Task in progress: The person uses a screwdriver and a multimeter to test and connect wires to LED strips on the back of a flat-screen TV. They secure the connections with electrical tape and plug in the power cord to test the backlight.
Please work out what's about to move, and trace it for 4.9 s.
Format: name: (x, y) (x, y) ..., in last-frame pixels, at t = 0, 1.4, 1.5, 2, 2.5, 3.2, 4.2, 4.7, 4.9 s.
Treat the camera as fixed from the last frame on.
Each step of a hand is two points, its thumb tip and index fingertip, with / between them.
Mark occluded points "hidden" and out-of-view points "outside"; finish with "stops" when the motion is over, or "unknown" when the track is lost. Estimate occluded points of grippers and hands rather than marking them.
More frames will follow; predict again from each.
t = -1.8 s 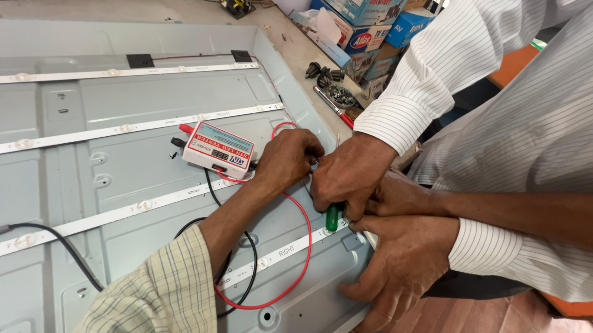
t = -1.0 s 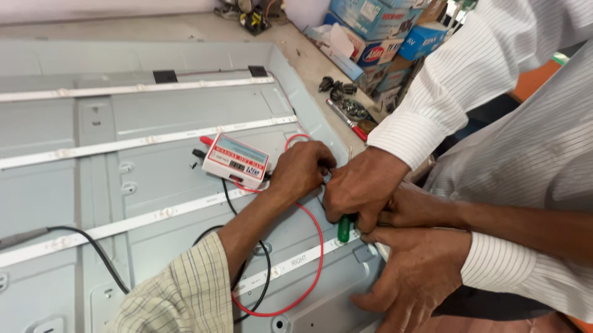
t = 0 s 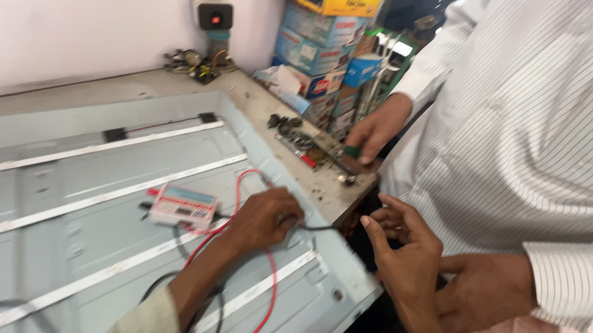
green-handled screwdriver: (350, 152) (411, 287) (405, 294) (386, 318) (377, 314) (382, 310) (383, 316) stops
thin black LED strip wire: (313, 240) (307, 256) (307, 257) (317, 271) (318, 269) (312, 269) stops
left hand: (293, 223)/(299, 219) (311, 275)/(316, 272) (310, 278)/(316, 273) (304, 273)/(310, 268) (301, 272)/(314, 271) (299, 287)/(308, 286) (302, 280)/(309, 282) (308, 283)/(313, 287) (307, 283)/(313, 286)
right hand: (365, 219)/(383, 193) (370, 289)/(362, 283) (361, 293)/(355, 284) (342, 321)/(345, 302) (336, 321)/(340, 303) (336, 312)/(338, 301) (339, 325)/(338, 306) (338, 320)/(343, 307) (337, 320)/(343, 308)

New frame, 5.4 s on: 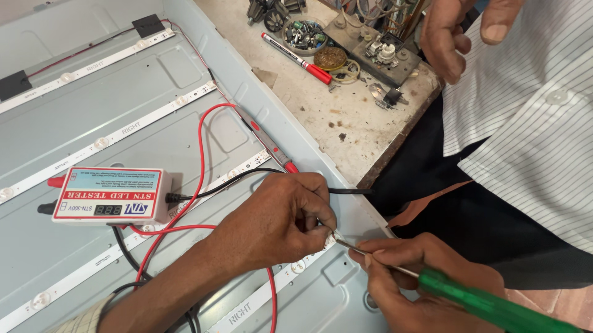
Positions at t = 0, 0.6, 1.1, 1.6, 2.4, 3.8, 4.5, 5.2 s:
green-handled screwdriver: (437, 285) (436, 230) (411, 183) (404, 184) (426, 262) (400, 155) (324, 106) (324, 106)
red and grey test probe with red lead: (269, 143) (269, 143) (269, 143) (269, 143) (269, 143) (269, 143) (269, 143) (434, 271)
thin black LED strip wire: (322, 223) (321, 223) (323, 222) (324, 223) (328, 229) (333, 224) (331, 199) (331, 199)
left hand: (326, 233)/(332, 236) (323, 237)/(334, 236) (325, 239)/(335, 236) (329, 239)/(334, 237) (331, 240)/(337, 236) (327, 236)/(340, 226) (180, 197)/(192, 130) (216, 126)/(223, 111)
right hand: (369, 269)/(378, 263) (367, 242)/(376, 236) (365, 224)/(376, 202) (359, 221)/(378, 198) (359, 254)/(392, 240) (389, 208)/(403, 148) (316, 135)/(319, 125) (393, 212)/(395, 195)

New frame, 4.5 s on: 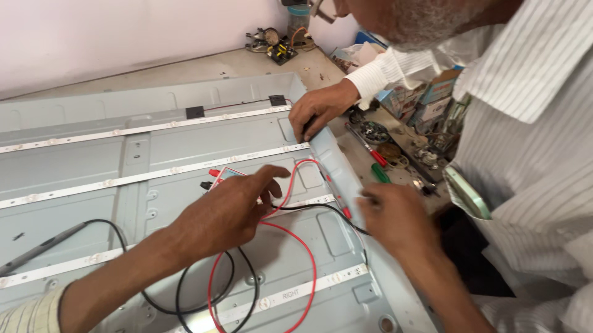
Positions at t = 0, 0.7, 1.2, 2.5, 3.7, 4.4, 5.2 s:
red and grey test probe with red lead: (336, 194) (432, 298) (449, 287) (428, 258) (385, 226) (412, 281) (409, 288)
left hand: (266, 213)/(288, 174) (315, 177)/(323, 170) (359, 266)/(359, 261) (358, 264)/(358, 257) (355, 262)/(352, 256) (353, 261)/(354, 254) (350, 261)/(352, 257)
right hand: (363, 205)/(366, 198) (412, 269)/(416, 256) (411, 287)/(408, 282) (390, 265)/(399, 262) (375, 252)/(370, 245) (376, 276)/(378, 275) (375, 280)/(382, 281)

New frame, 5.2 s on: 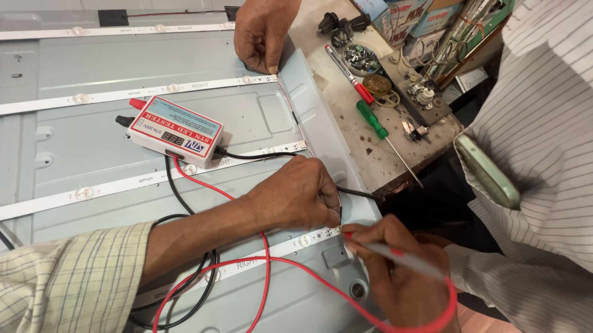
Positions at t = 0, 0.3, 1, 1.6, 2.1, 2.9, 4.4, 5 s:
red and grey test probe with red lead: (397, 254) (380, 287) (394, 278) (401, 279) (408, 271) (404, 264) (363, 250) (338, 208)
left hand: (327, 220)/(330, 215) (328, 220)/(330, 216) (331, 206)/(347, 208) (336, 208)/(338, 209) (328, 227)/(332, 220) (321, 221)/(335, 223) (328, 249)/(337, 224) (322, 222)/(322, 216)
right hand: (355, 242)/(362, 243) (358, 259)/(362, 258) (358, 274)/(362, 261) (356, 261)/(369, 256) (357, 250)/(372, 246) (353, 242)/(366, 246) (377, 240)/(357, 211) (347, 215)/(360, 219)

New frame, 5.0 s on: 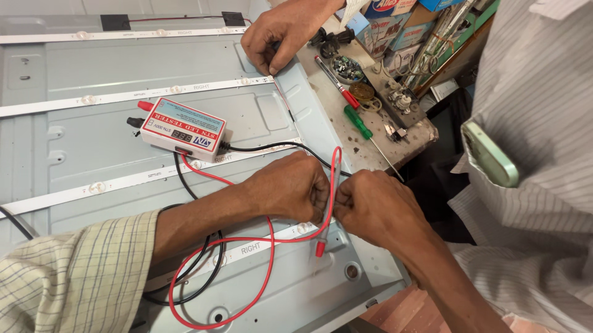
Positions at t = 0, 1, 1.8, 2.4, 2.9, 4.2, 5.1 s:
red and grey test probe with red lead: (329, 205) (331, 202) (332, 200) (384, 206) (406, 225) (394, 208) (405, 216)
left hand: (315, 218)/(314, 212) (316, 214)/(310, 202) (319, 211)/(319, 198) (318, 217)/(327, 204) (323, 228)/(333, 208) stops
right hand: (337, 211)/(349, 214) (342, 210)/(356, 215) (343, 208)/(353, 213) (372, 214)/(372, 207) (380, 222)/(390, 213) (368, 213)/(374, 200) (367, 217)/(391, 204)

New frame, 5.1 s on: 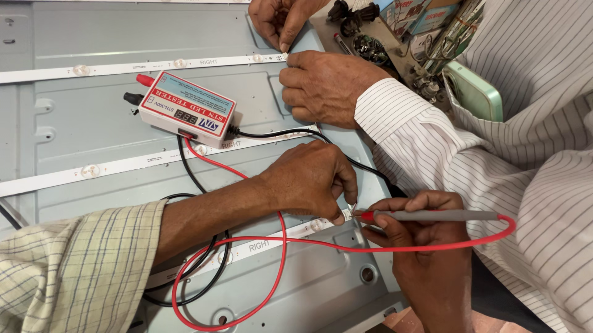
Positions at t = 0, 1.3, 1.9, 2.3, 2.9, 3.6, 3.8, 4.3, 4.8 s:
red and grey test probe with red lead: (426, 216) (438, 231) (420, 232) (413, 257) (406, 261) (405, 263) (408, 260) (411, 258) (416, 252)
thin black LED strip wire: (353, 204) (352, 199) (345, 205) stops
left hand: (334, 224)/(343, 204) (332, 224)/(352, 202) (327, 225)/(342, 210) (325, 224)/(336, 212) (327, 213)/(335, 212) stops
right hand: (384, 214)/(412, 202) (386, 221)/(416, 217) (374, 225)/(397, 220) (359, 234)/(369, 228) (356, 238)/(365, 232) (356, 238)/(365, 234) (358, 236)/(367, 232) (360, 234)/(370, 230) (362, 230)/(371, 228)

